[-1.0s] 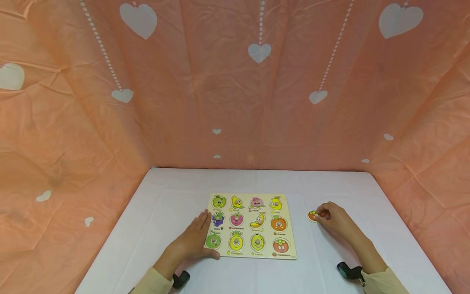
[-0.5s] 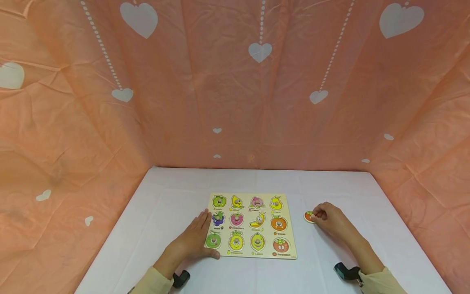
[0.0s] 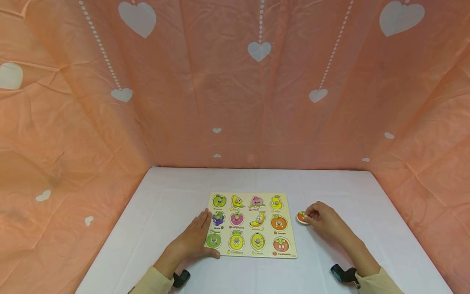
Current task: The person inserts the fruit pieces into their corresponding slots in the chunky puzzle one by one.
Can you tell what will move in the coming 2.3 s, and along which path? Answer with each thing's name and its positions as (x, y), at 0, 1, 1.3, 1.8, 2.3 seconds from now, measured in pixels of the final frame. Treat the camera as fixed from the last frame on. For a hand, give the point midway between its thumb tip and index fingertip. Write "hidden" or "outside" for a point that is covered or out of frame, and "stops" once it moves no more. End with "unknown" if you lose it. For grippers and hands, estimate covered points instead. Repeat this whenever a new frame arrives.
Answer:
orange persimmon puzzle piece: (303, 217) (291, 228) (288, 233) (283, 241) (280, 243)
right hand: (302, 219) (289, 229) (286, 235) (283, 243) (280, 246)

